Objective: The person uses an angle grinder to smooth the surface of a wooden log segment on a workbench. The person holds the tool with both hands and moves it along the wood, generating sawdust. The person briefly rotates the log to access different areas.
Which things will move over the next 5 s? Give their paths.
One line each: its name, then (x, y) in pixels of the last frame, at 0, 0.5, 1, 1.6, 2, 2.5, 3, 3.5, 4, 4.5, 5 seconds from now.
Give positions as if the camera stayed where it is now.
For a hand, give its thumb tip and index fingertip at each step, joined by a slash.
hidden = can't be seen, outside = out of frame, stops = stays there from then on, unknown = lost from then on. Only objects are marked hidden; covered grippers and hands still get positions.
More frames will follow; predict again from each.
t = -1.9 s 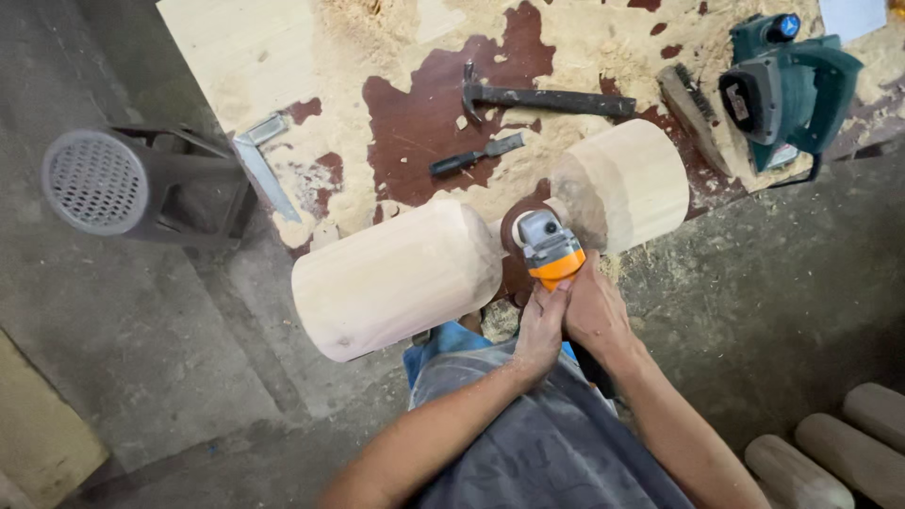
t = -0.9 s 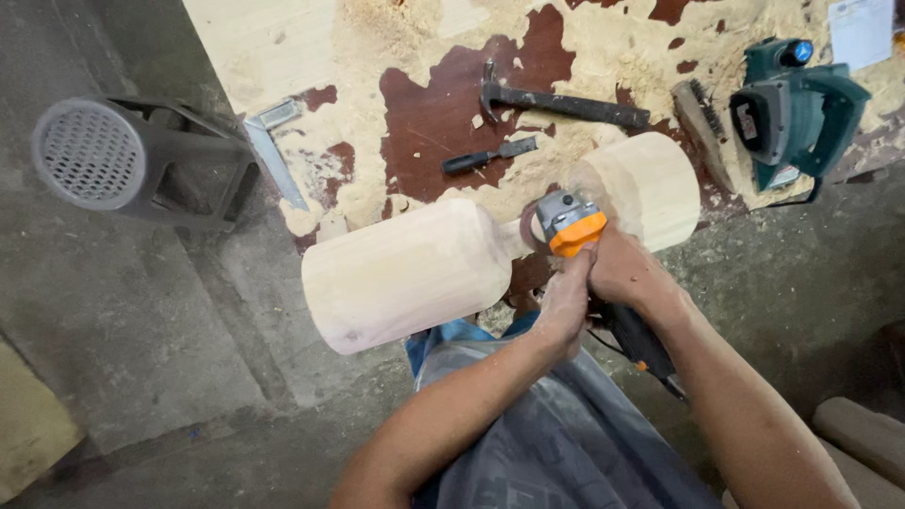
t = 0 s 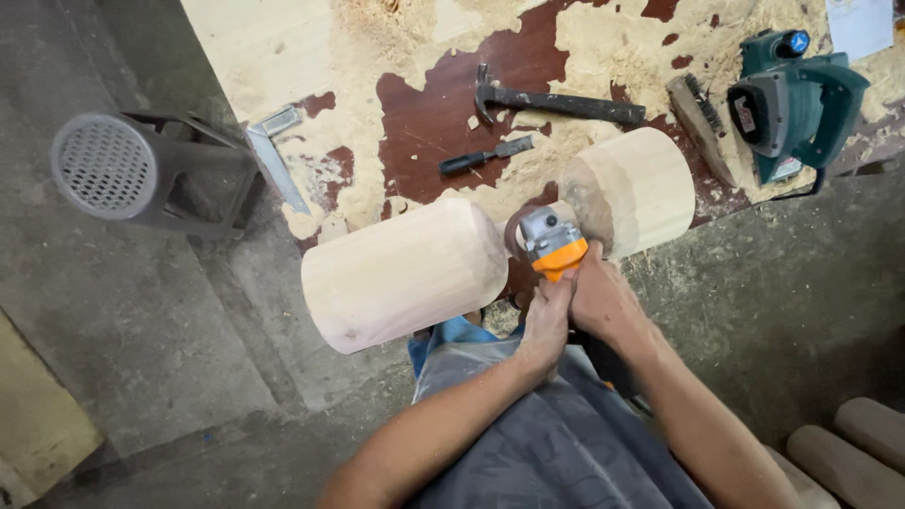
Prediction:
orange and grey angle grinder: (557, 252) (565, 263) (553, 266) (555, 265) (555, 265) (553, 269) (551, 254) (553, 252) (554, 255) (551, 261) (547, 270)
left hand: (568, 271)/(574, 269) (570, 289)/(578, 283) (563, 295)/(566, 277) (564, 292)/(564, 280) (565, 293)/(559, 279) (565, 294)/(561, 282) (558, 284)/(556, 280) (561, 276)/(570, 271) (560, 282)/(566, 270) (561, 288)/(565, 272) (555, 296)/(559, 291)
right hand: (546, 282)/(591, 259) (545, 290)/(589, 260) (539, 291)/(579, 270) (544, 284)/(579, 269) (538, 289)/(575, 274) (536, 291)/(574, 274) (539, 280)/(577, 267) (542, 278)/(579, 263) (541, 280)/(580, 263) (536, 287)/(577, 266) (531, 296)/(573, 271)

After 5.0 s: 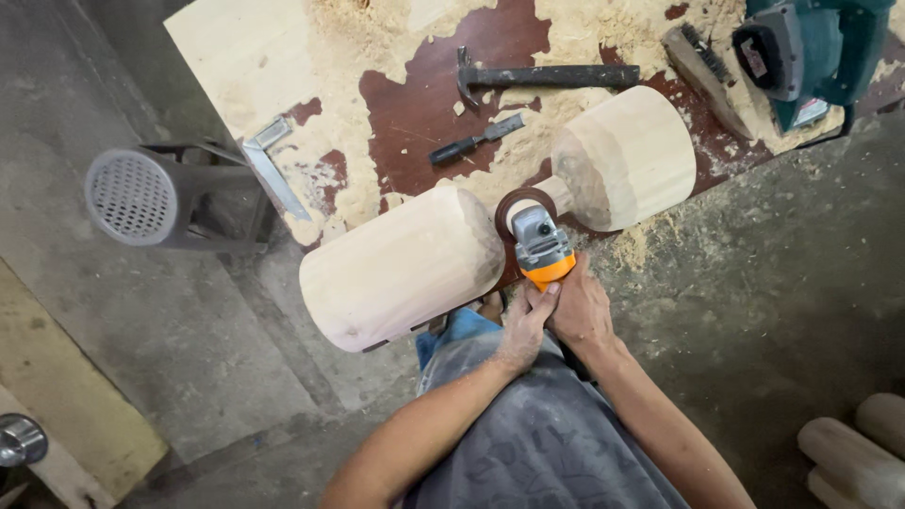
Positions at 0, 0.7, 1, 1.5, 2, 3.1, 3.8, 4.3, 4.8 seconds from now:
orange and grey angle grinder: (546, 260) (547, 260) (549, 258) (549, 263) (545, 266) (560, 246) (670, 335) (700, 341) (653, 318)
dumbbell-shaped pale wooden log: (485, 230) (485, 230) (485, 230) (485, 230) (485, 230) (485, 230) (472, 227) (463, 233) (488, 232)
left hand: (554, 287)/(561, 281) (557, 286)/(555, 272) (559, 285)/(549, 273) (557, 292)/(545, 279) (557, 293)/(549, 281) (577, 278)/(575, 286) (525, 224)/(516, 191) (502, 245)/(493, 230) (530, 353)/(519, 346)
right hand: (531, 289)/(574, 259) (528, 282)/(571, 264) (529, 278)/(570, 262) (526, 283)/(570, 268) (525, 286)/(565, 267) (545, 273)/(584, 257) (647, 356)/(690, 338) (678, 361)/(720, 337) (635, 343)/(678, 303)

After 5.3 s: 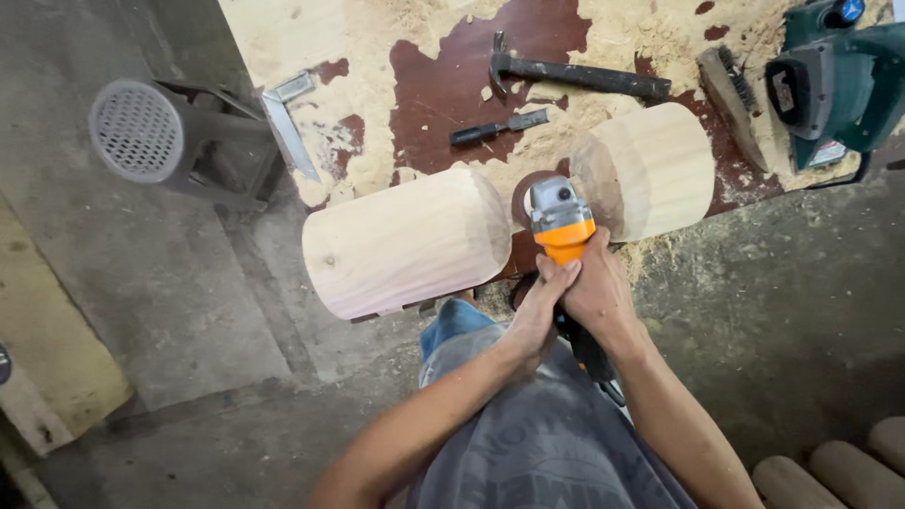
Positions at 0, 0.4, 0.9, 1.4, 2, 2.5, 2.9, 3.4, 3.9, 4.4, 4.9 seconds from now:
left hand: (567, 267)/(577, 256) (557, 262)/(578, 256) (560, 255)/(574, 246) (564, 251)/(582, 248) (573, 258)/(582, 250) (570, 260)/(574, 252) (570, 252)/(586, 256) (572, 246)/(590, 252) (565, 237)/(594, 252) (583, 244)/(604, 260) (577, 259)/(593, 263)
right hand: (538, 258)/(589, 242) (539, 256)/(588, 240) (538, 254)/(587, 239) (544, 246)/(597, 232) (555, 251)/(601, 235) (561, 249)/(599, 246) (559, 246)/(601, 235) (555, 248)/(603, 233) (546, 244)/(602, 220) (564, 253)/(619, 223) (556, 261)/(608, 240)

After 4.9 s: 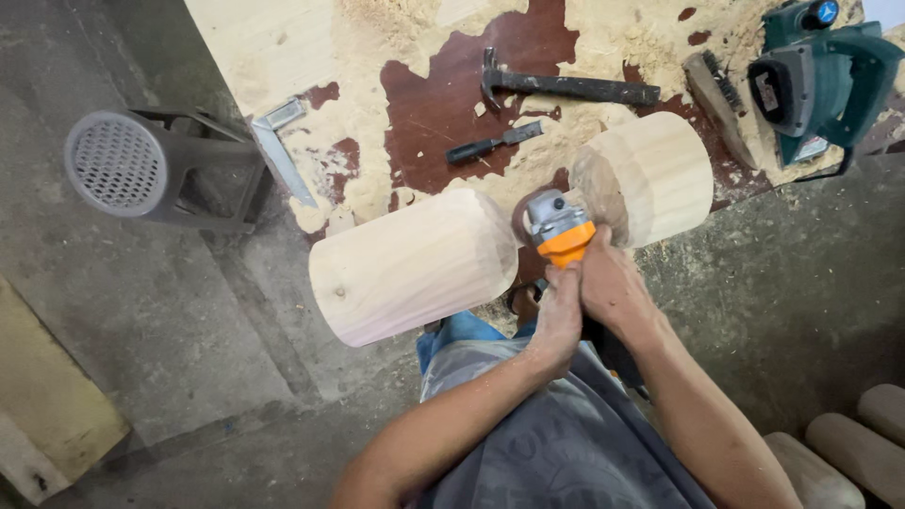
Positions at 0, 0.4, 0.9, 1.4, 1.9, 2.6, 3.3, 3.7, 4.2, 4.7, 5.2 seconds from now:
orange and grey angle grinder: (564, 235) (573, 238) (559, 251) (560, 253) (564, 259) (560, 252) (564, 249) (558, 251) (554, 249) (554, 256) (553, 270)
left hand: (571, 266)/(585, 267) (576, 270)/(586, 265) (567, 282)/(573, 268) (560, 287)/(567, 272) (569, 289)/(570, 271) (564, 286)/(564, 270) (570, 285)/(567, 275) (567, 281)/(567, 270) (560, 284)/(562, 275) (562, 288)/(563, 276) (563, 302)/(560, 288)
right hand: (550, 269)/(598, 244) (557, 266)/(605, 249) (548, 278)/(587, 261) (544, 280)/(585, 260) (546, 283)/(591, 264) (548, 280)/(586, 268) (549, 276)/(586, 262) (548, 275)/(584, 259) (549, 278)/(583, 261) (548, 282)/(582, 265) (541, 294)/(574, 272)

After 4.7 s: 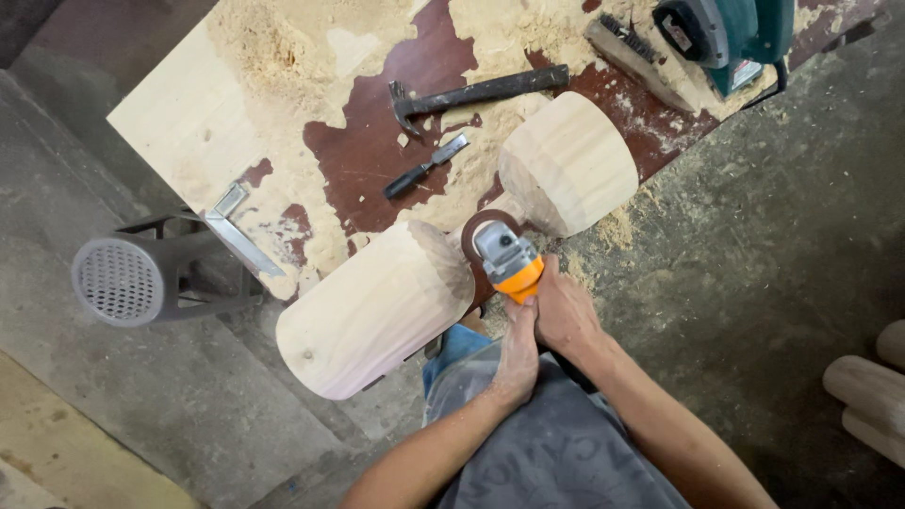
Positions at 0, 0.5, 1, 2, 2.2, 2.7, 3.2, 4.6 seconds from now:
orange and grey angle grinder: (515, 269) (521, 281) (521, 283) (529, 281) (528, 284) (531, 279) (536, 277) (528, 265)

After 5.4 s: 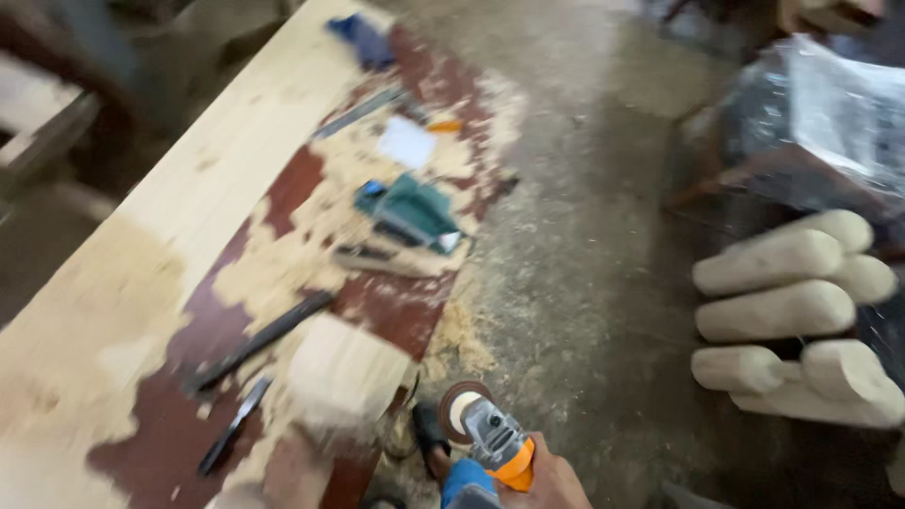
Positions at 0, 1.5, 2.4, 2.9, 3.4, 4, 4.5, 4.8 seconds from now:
orange and grey angle grinder: (508, 455) (358, 444) (345, 431) (327, 432) (318, 430) (321, 431) (324, 434) (326, 426)
left hand: (341, 435)/(299, 424) (404, 450)/(430, 439) (361, 457)/(390, 433) (342, 455)/(372, 429) (333, 453)/(364, 424) (338, 454)/(365, 430) stops
right hand: (503, 480)/(523, 437) (376, 480)/(386, 408) (362, 454)/(373, 402) (335, 459)/(357, 423) (326, 456)/(350, 419) (324, 467)/(350, 421) (326, 467)/(351, 422) (328, 459)/(352, 419)

